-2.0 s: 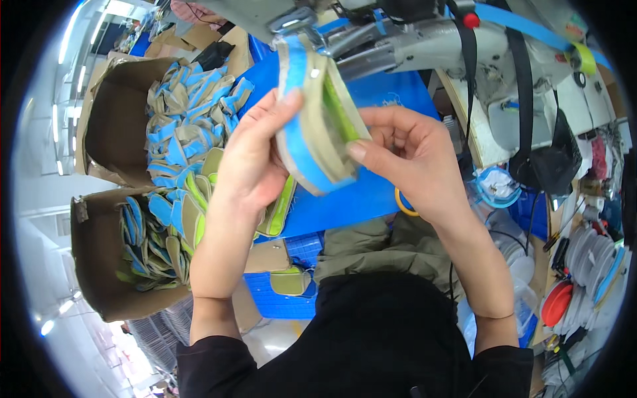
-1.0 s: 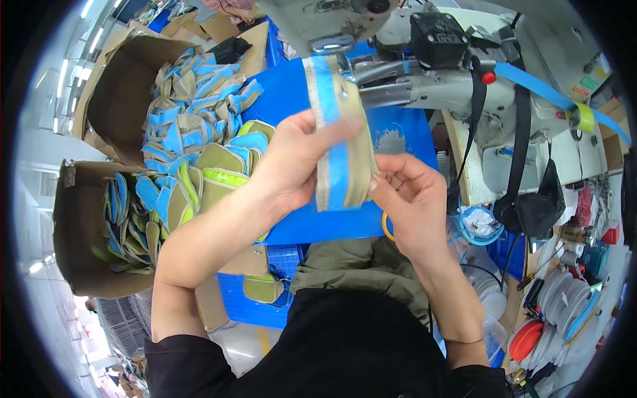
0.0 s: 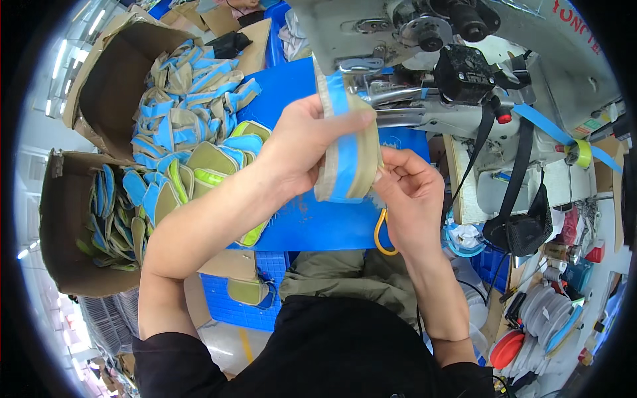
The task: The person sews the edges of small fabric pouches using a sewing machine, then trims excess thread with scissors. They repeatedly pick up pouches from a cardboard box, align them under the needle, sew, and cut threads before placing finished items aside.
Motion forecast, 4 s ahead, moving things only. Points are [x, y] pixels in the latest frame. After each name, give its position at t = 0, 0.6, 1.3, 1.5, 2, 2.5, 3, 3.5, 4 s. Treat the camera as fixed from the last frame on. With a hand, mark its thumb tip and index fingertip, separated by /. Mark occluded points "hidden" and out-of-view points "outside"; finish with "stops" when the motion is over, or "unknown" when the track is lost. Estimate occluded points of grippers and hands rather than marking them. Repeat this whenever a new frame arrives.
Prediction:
olive mesh pouch with blue and tan sides: [346, 139] [345, 134] [345, 125] [344, 120] [344, 122] [342, 119] stops
left hand: [373, 114]/[363, 112] [362, 126]/[358, 117] [361, 109]/[359, 105] [363, 106]/[360, 100] [345, 116]/[350, 106] [351, 114]/[352, 103] [351, 119]/[354, 105] stops
right hand: [372, 174]/[369, 153] [370, 153]/[367, 134] [365, 142]/[364, 124] [366, 134]/[367, 115] [386, 139]/[380, 123] [371, 144]/[374, 120] [358, 140]/[366, 127] [355, 146]/[365, 131] [355, 140]/[364, 121]

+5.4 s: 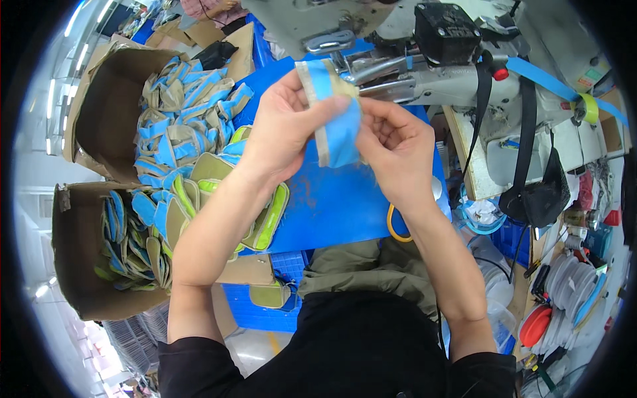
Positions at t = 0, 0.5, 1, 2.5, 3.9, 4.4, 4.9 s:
left hand: [346, 103]/[339, 78] [345, 94]/[334, 72] [324, 95]/[335, 94] [349, 92]/[351, 97] [341, 92]/[344, 89] [318, 95]/[331, 96] [323, 105]/[340, 106]
right hand: [353, 129]/[352, 106] [357, 130]/[354, 110] [352, 144]/[350, 122] [361, 141]/[357, 121] [355, 131]/[353, 116] [357, 127]/[362, 112] [357, 130]/[361, 116]

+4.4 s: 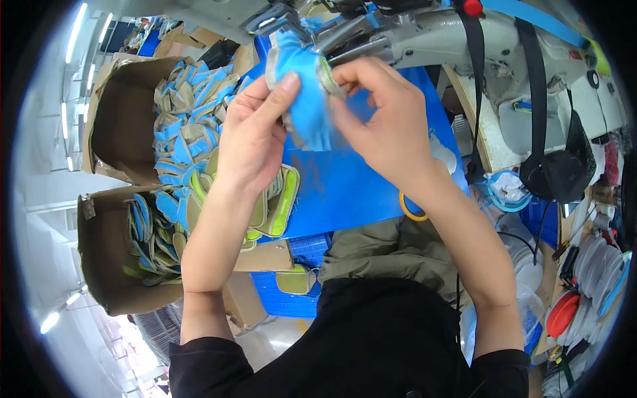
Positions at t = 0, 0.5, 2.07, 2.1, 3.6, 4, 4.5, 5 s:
olive mesh pouch with blue and tan sides: [304, 92] [306, 97] [314, 94] [315, 97] [326, 112] [316, 128] [331, 106] [328, 112]
left hand: [288, 74]/[305, 73] [295, 83]/[317, 81] [321, 82]/[320, 69] [323, 82]/[321, 69] [310, 67]/[307, 54] [291, 50]/[301, 47] [297, 65]/[297, 48] [304, 68]/[301, 48]
right hand: [338, 100]/[339, 83] [340, 103]/[340, 87] [340, 105]/[341, 92] [340, 106]/[342, 93] [335, 113]/[336, 93] [335, 102]/[330, 85] [470, 22]/[453, 28] [323, 90]/[326, 83]

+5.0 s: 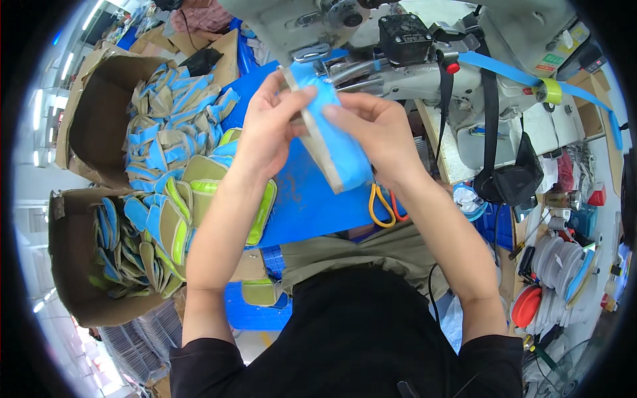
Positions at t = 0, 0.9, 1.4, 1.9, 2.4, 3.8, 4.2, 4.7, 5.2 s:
olive mesh pouch with blue and tan sides: [326, 129] [316, 122] [315, 95] [315, 95] [300, 114] [298, 173] [314, 194] [321, 207] [321, 203]
scissors with yellow and red handles: [383, 197] [383, 197] [383, 197] [383, 197] [383, 197] [388, 183] [363, 163] [377, 172] [377, 172]
left hand: [313, 91]/[306, 72] [312, 85]/[297, 62] [313, 82]/[301, 63] [298, 70]/[313, 71] [279, 116]/[286, 107] [330, 200]/[324, 195] [307, 165]/[306, 149] [303, 162]/[304, 157] [299, 173]/[293, 158]
right hand: [329, 112]/[326, 105] [338, 110]/[323, 102] [420, 96]/[417, 88] unknown

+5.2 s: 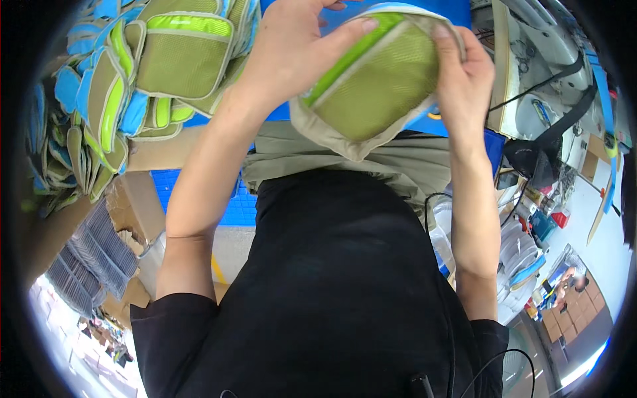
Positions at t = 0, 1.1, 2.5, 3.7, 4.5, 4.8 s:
olive mesh pouch with blue and tan sides: [373, 80] [348, 86] [349, 166] [364, 134] outside outside
left hand: [369, 25]/[358, 2] [355, 24]/outside [330, 143]/[359, 123] [349, 109]/[340, 102] outside outside
right hand: [438, 29]/[427, 32] [424, 84]/[419, 40] [415, 175]/[431, 166] [428, 138]/[428, 126] [432, 121]/[444, 99] [429, 113]/[437, 95]

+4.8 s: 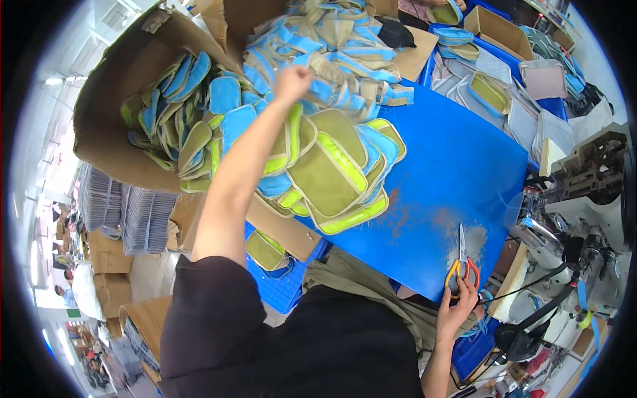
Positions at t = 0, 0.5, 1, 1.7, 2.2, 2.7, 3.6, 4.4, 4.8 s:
scissors with yellow and red handles: [462, 265] [462, 265] [462, 265] [462, 265] [463, 264] [454, 280] [510, 296] [494, 284] [492, 280]
tan and blue fabric loop: [314, 78] [336, 58] [414, 174] [424, 248] [494, 160] [499, 202] [500, 188] stops
left hand: [315, 76]/[310, 75] [337, 30]/[335, 33] [396, 116]/[427, 103] [437, 128]/[461, 138] [523, 187]/[523, 173] [506, 230]/[505, 227] [518, 215]/[514, 211] [522, 214]/[520, 207] [522, 212]/[521, 204]
right hand: [451, 292]/[462, 281] [455, 297]/[468, 286] [421, 270]/[459, 240] [380, 321]/[393, 310] [460, 294]/[474, 283] [444, 300]/[463, 277] [518, 319]/[516, 271] [495, 297]/[509, 262] [496, 293]/[508, 260]

